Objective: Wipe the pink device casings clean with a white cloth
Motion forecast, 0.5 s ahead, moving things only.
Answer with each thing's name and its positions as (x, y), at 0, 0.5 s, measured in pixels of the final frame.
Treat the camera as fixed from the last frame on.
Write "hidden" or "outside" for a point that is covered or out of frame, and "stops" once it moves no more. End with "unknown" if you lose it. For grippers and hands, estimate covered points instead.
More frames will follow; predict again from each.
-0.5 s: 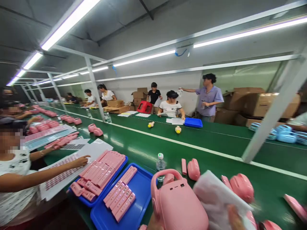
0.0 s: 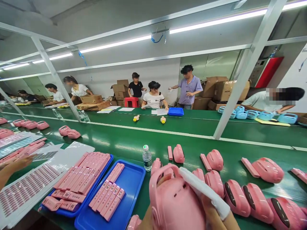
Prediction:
pink rounded device casing with handle: (179, 197) (195, 203)

